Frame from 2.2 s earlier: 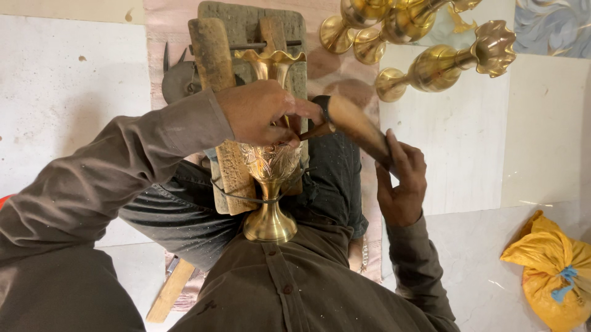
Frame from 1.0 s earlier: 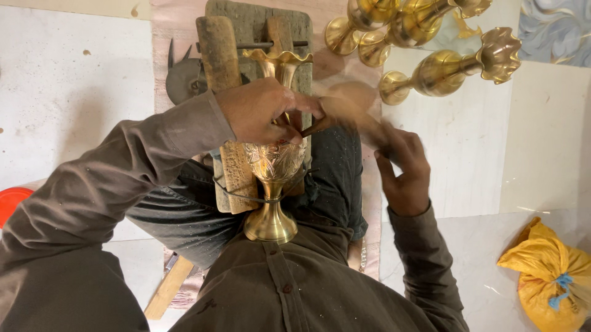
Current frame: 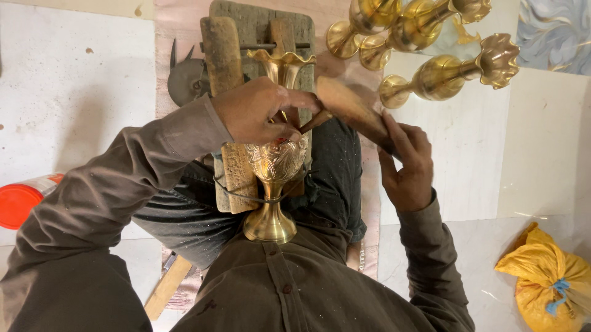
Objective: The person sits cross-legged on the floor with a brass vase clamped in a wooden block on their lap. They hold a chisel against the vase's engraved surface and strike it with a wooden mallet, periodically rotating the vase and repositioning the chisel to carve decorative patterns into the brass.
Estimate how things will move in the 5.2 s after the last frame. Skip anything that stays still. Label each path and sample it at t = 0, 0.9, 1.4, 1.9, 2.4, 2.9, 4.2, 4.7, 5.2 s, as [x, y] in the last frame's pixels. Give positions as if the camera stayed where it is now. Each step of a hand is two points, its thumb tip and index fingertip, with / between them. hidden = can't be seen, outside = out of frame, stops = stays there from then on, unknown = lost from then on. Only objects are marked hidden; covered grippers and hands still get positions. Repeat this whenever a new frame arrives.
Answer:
small chisel: [313, 123] [310, 116] [307, 111] [305, 110] [300, 109] [297, 105] [290, 106] stops
flat wooden mallet: [356, 113] [408, 83] [394, 71] [382, 65] [390, 56] [365, 55] [340, 56] [337, 50] [318, 58]
left hand: [295, 133]/[317, 106] [296, 134]/[318, 101] [294, 128]/[310, 96] [296, 126]/[309, 93] [295, 130]/[309, 95] [294, 124]/[301, 87] [290, 124]/[296, 90] [290, 124]/[293, 87] [288, 120]/[289, 84]
right hand: [380, 150]/[392, 117] [384, 134]/[401, 95] [381, 127]/[394, 86] [381, 121]/[394, 80] [382, 111]/[398, 65] [370, 108]/[377, 57] [366, 99]/[369, 51] [370, 91]/[369, 40] [364, 92]/[356, 45]

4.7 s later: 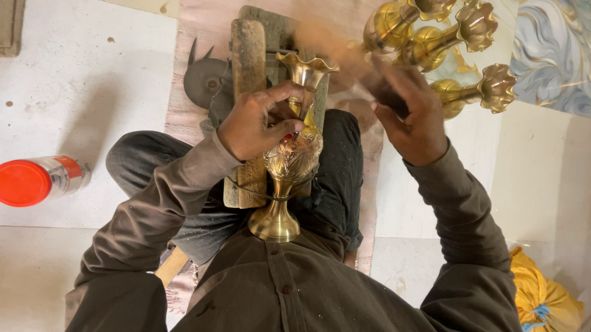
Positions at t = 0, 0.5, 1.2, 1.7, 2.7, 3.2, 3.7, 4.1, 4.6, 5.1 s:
small chisel: [304, 108] [302, 106] [300, 104] [297, 103] [291, 105] [289, 102] stops
flat wooden mallet: [353, 63] [336, 68] [324, 75] [327, 52] [346, 40] [307, 71] [312, 71] [312, 53] [304, 36] [309, 73]
left hand: [302, 127]/[308, 93] [300, 124]/[304, 90] [298, 121]/[300, 87] [296, 123]/[296, 91] [295, 122]/[290, 86] [293, 122]/[282, 91] [292, 118]/[282, 87] [291, 120]/[278, 90] stops
right hand: [379, 104]/[384, 57] [375, 104]/[373, 60] [373, 99]/[359, 58] [381, 94]/[369, 44] [371, 84]/[375, 33] [369, 83]/[338, 47] [369, 82]/[340, 47] [369, 78]/[337, 40] [364, 74]/[338, 44] [369, 78]/[340, 45]

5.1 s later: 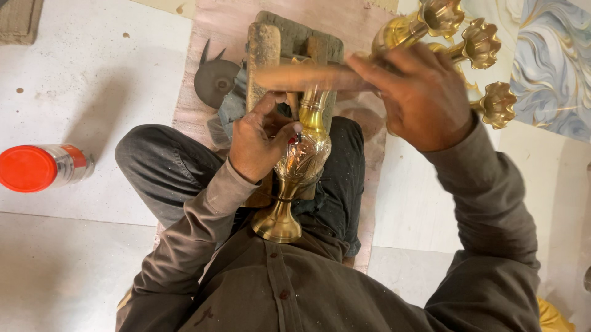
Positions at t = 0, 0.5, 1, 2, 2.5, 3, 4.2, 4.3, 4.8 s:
small chisel: [294, 107] [291, 106] [291, 106] [291, 99] [334, 144] [337, 145] [334, 133] [333, 132] [333, 126]
flat wooden mallet: [321, 78] [317, 77] [321, 74] [368, 91] [358, 169] [417, 169] [380, 150] [368, 155] [387, 134]
left hand: [296, 125]/[284, 96] [295, 123]/[284, 97] [293, 124]/[282, 96] [298, 118]/[295, 87] [319, 154]/[344, 137] [318, 155]/[347, 140] [316, 142]/[341, 122] [317, 145]/[339, 122] [317, 140]/[338, 114]
right hand: [378, 87]/[353, 54] [372, 81]/[346, 50] [377, 80]/[353, 55] [382, 137]/[394, 100] [354, 202]/[366, 172] [395, 189]/[417, 166] [385, 187]/[392, 157] [385, 185]/[392, 155] [413, 173]/[425, 142]

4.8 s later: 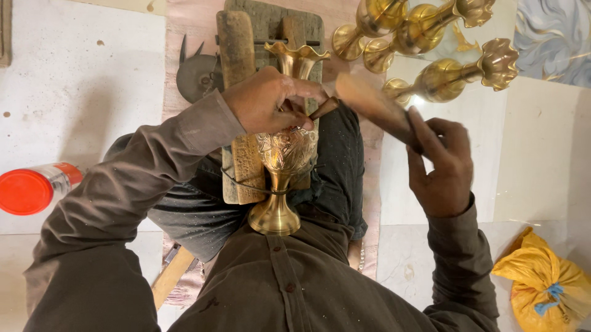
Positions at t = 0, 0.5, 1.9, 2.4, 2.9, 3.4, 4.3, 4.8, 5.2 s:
engraved brass vase: [286, 148] [286, 148] [286, 148] [286, 148] [286, 148] [288, 138] [290, 134] stops
small chisel: [322, 110] [319, 104] [303, 97] [298, 95] [199, 124] [263, 192] [269, 195] hidden hidden
flat wooden mallet: [380, 111] [387, 94] [356, 79] [360, 73] [376, 106] hidden hidden hidden hidden
left hand: [307, 126]/[326, 97] [307, 123]/[322, 97] [300, 115]/[310, 86] [295, 115]/[306, 89] [203, 117]/[195, 108] [274, 198]/[264, 185] [291, 196]/[283, 182] [291, 198]/[284, 186] [298, 211]/[293, 196]
right hand: [412, 148]/[420, 115] [412, 134]/[422, 95] [403, 113]/[397, 74] [401, 109]/[404, 65] [363, 141]/[380, 120] [349, 84]/[365, 57] [320, 43]/[320, 51] [286, 39]/[295, 32] [322, 42]/[313, 38]

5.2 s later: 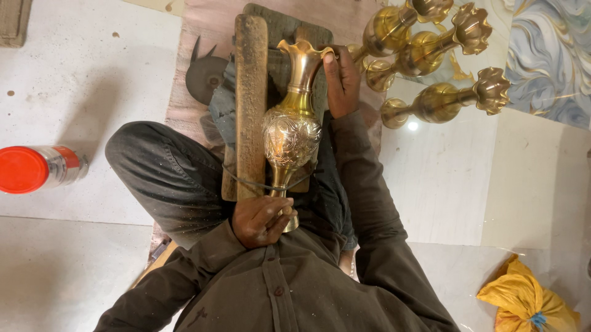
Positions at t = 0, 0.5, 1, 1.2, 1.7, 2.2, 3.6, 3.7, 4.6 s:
small chisel: hidden hidden hidden hidden hidden hidden [218, 151] [218, 145] [339, 137]
left hand: [292, 215]/[290, 200] [291, 210]/[286, 197] [290, 215]/[286, 199] [295, 221]/[291, 206] [281, 209]/[275, 194] [280, 207]/[275, 195] [228, 154]/[221, 150] [226, 152]/[216, 140] [316, 144]/[330, 132]
right hand: [330, 55]/[322, 51] [321, 53]/[319, 54] [319, 56]/[320, 40] [326, 58]/[319, 58] [308, 54]/[312, 52] [308, 54]/[320, 59] [298, 129]/[300, 111] [291, 137]/[291, 119] [354, 183]/[382, 162]

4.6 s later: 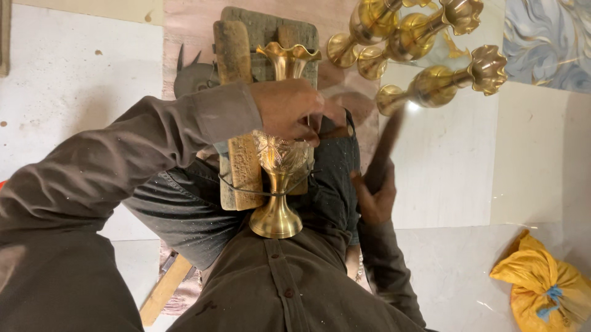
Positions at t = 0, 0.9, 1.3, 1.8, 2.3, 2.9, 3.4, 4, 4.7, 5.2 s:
small chisel: [334, 134] [334, 144] [333, 140] [331, 138] [333, 134] [330, 131] [332, 128] [331, 124] [328, 121] [328, 119]
flat wooden mallet: [384, 149] [379, 163] [371, 157] [368, 155] [419, 154] [371, 148] [372, 141] [402, 143] [372, 124] [395, 131]
left hand: [312, 142]/[324, 129] [315, 150]/[346, 137] [313, 149]/[346, 128] [314, 144]/[347, 125] [315, 142]/[349, 121] [314, 141]/[340, 121] [315, 140]/[341, 117] [313, 138]/[341, 116] [313, 138]/[335, 110] [314, 133]/[339, 107]
right hand: [355, 176]/[382, 153] [370, 181]/[392, 160] [371, 181]/[390, 159] [372, 180]/[391, 156] [381, 176]/[401, 155] [378, 173]/[397, 151] [376, 167]/[397, 141] [385, 164]/[410, 140] [384, 154]/[399, 125] [382, 152]/[400, 122]

